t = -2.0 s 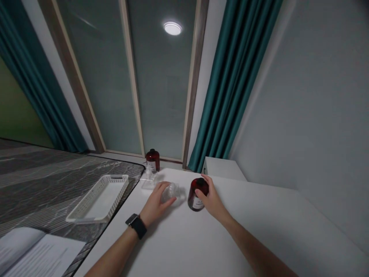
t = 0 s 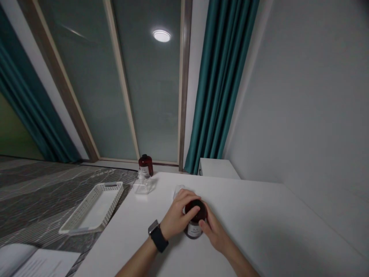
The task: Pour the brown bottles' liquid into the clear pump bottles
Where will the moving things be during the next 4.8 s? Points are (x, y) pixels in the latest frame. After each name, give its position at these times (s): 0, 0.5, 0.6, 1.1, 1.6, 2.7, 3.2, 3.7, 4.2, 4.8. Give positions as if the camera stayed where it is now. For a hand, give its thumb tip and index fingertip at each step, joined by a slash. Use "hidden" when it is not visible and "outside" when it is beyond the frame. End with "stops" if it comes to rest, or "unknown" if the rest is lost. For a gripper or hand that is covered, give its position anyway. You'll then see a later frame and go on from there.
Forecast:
brown bottle with white label: (195, 219) (194, 220) (194, 220) (195, 222) (199, 223) stops
small black bottle cap: (197, 206) (196, 207) (196, 206) (197, 208) (201, 209) (201, 208) (201, 208) (203, 202) (199, 211) (184, 202)
left hand: (199, 207)/(203, 200) (201, 206)/(199, 206) (201, 206)/(196, 206) (196, 216)/(194, 204) (199, 217)/(197, 204) (197, 219)/(198, 204) (195, 218)/(197, 213) (192, 215)/(196, 211) (195, 218)/(197, 209) (186, 205)/(184, 200)
right hand: (200, 220)/(194, 200) (200, 222)/(195, 205) (198, 223)/(195, 207) (208, 213)/(204, 199) (204, 216)/(203, 198) (207, 212)/(209, 198) (205, 213)/(203, 204) (204, 206)/(207, 196) (201, 219)/(202, 210) (199, 221)/(202, 199)

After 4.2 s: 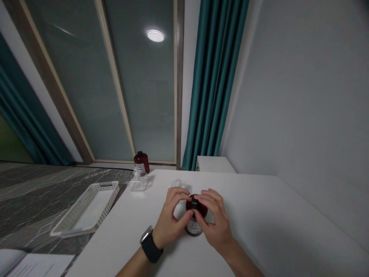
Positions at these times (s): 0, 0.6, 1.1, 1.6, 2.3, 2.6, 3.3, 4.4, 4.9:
brown bottle with white label: (195, 215) (196, 215) (204, 199) (211, 190) stops
small black bottle cap: (195, 201) (180, 194) (188, 200) (196, 208) (195, 204) (195, 204) (210, 197) (227, 195) (227, 196)
left hand: (191, 209)/(192, 200) (182, 198)/(180, 193) (188, 205)/(188, 199) (195, 212)/(196, 208) (194, 209)/(195, 204) (195, 208)/(195, 201) (193, 212)/(197, 207) (182, 204)/(188, 204) (174, 193)/(174, 182)
right hand: (197, 209)/(197, 199) (196, 213)/(198, 191) (204, 197)/(211, 178) (210, 186)/(218, 172) (222, 188)/(226, 174) (206, 208)/(198, 204) (213, 200)/(213, 191) (231, 191)/(227, 184) (202, 208)/(195, 203)

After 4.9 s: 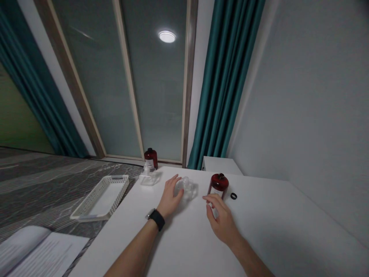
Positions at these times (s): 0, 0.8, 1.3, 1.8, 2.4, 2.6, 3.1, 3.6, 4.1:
clear square pump bottle: (187, 191) (196, 208) stops
white pump head with tube: (186, 182) (196, 200) stops
left hand: (181, 189)/(182, 179) (195, 208)/(200, 191) (199, 205)/(201, 197) (197, 211)/(195, 181) (197, 209)/(196, 184) (197, 208)/(197, 187) (196, 208)/(196, 185) (196, 209)/(198, 187) (196, 206)/(199, 189)
right hand: (209, 206)/(201, 200) (196, 218)/(201, 190) stops

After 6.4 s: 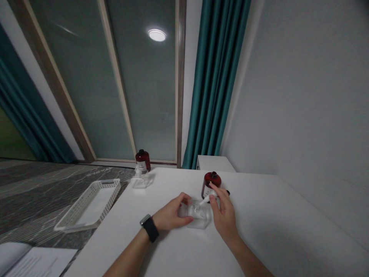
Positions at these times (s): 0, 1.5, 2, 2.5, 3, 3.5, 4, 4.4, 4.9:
white pump head with tube: (208, 199) (213, 193) (204, 197) (193, 187) (174, 184) (174, 186) (171, 183) stops
left hand: (191, 220)/(192, 204) (192, 221)/(193, 199) (189, 200)/(191, 202) (179, 191)/(181, 194) (163, 190)/(164, 191) (163, 192)/(164, 192) (163, 191)/(163, 191) (161, 191)/(162, 190) (166, 189)/(168, 185)
right hand: (212, 196)/(209, 185) (220, 188)/(218, 180) (210, 196)/(212, 183) (208, 199)/(211, 184) (204, 202)/(205, 185) (200, 206)/(202, 188) (197, 212)/(199, 189) stops

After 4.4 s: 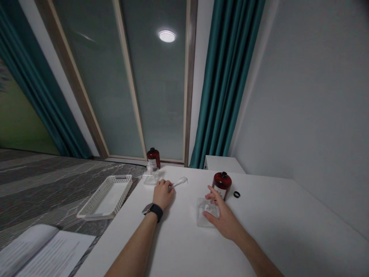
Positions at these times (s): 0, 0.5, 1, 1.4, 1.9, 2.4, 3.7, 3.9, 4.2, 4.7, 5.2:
brown bottle with white label: (221, 185) (221, 185) (221, 185) (221, 187) (222, 194) (221, 194) (223, 197) (223, 196) (224, 198) (224, 203) (222, 202)
clear square pump bottle: (207, 213) (207, 213) (207, 212) (206, 212) (205, 212) (206, 212) (205, 213) (205, 213) (206, 214) (199, 204) (199, 204)
left hand: (171, 188)/(172, 187) (176, 186)/(178, 182) (206, 216)/(206, 198) (205, 215)/(206, 201) (203, 214)/(206, 200) (204, 216)/(206, 201) (204, 216)/(206, 202) (204, 217)/(206, 202) (205, 223)/(205, 201) (197, 212)/(196, 196) (198, 211)/(194, 198)
right hand: (206, 211)/(208, 188) (206, 213)/(208, 188) (233, 188)/(233, 180) (225, 184)/(226, 174) (227, 189)/(223, 178) (222, 190)/(221, 179) (220, 194)/(225, 180) (216, 194)/(224, 181) (218, 194)/(226, 182) (220, 200)/(228, 187) (217, 200)/(227, 186)

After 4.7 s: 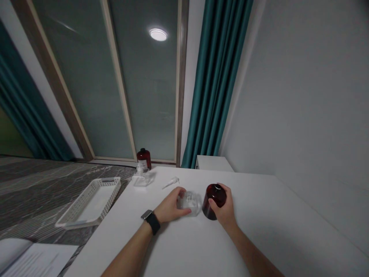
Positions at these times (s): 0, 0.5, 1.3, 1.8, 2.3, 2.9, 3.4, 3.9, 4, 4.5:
brown bottle with white label: (213, 201) (212, 200) (209, 201) (203, 202) (199, 202) (204, 204) stops
clear square pump bottle: (190, 203) (190, 203) (190, 206) (183, 207) (182, 206) (186, 206) (186, 206) (187, 209) stops
left hand: (188, 211)/(187, 195) (189, 210)/(186, 198) (188, 214)/(186, 199) (181, 217)/(181, 200) (184, 219)/(181, 199) (188, 219)/(184, 197) (189, 217)/(185, 196) (189, 222)/(187, 195) (189, 222)/(187, 195) (188, 223)/(185, 201)
right hand: (210, 198)/(218, 185) (208, 199)/(216, 184) (204, 200)/(210, 187) (198, 210)/(201, 190) (196, 212)/(197, 191) (202, 216)/(199, 189) (203, 215)/(198, 189) (205, 218)/(197, 191) stops

